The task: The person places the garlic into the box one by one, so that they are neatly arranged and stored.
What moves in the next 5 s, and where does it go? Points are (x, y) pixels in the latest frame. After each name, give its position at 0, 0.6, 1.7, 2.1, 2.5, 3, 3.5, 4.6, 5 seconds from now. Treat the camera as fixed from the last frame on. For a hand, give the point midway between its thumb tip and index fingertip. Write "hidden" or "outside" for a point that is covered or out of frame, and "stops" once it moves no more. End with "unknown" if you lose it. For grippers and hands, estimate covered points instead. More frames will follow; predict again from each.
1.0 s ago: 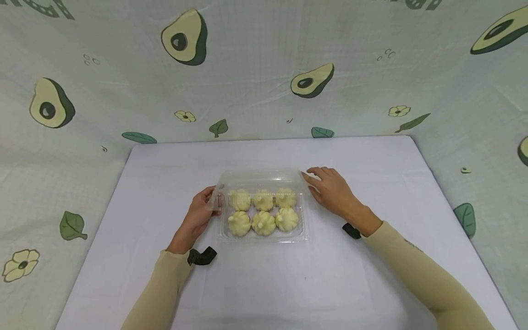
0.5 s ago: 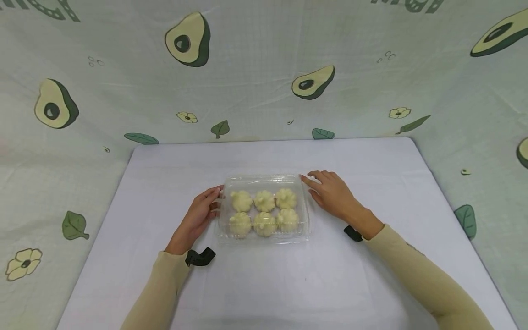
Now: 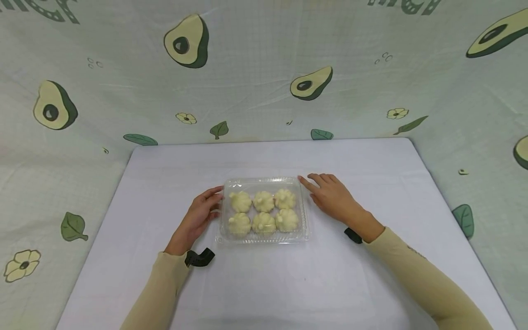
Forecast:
left hand: (221, 193) (222, 193) (224, 189) (225, 186) (226, 185) (227, 184) (224, 194) (227, 233) (231, 239)
right hand: (308, 188) (312, 194) (311, 230) (313, 234) stops

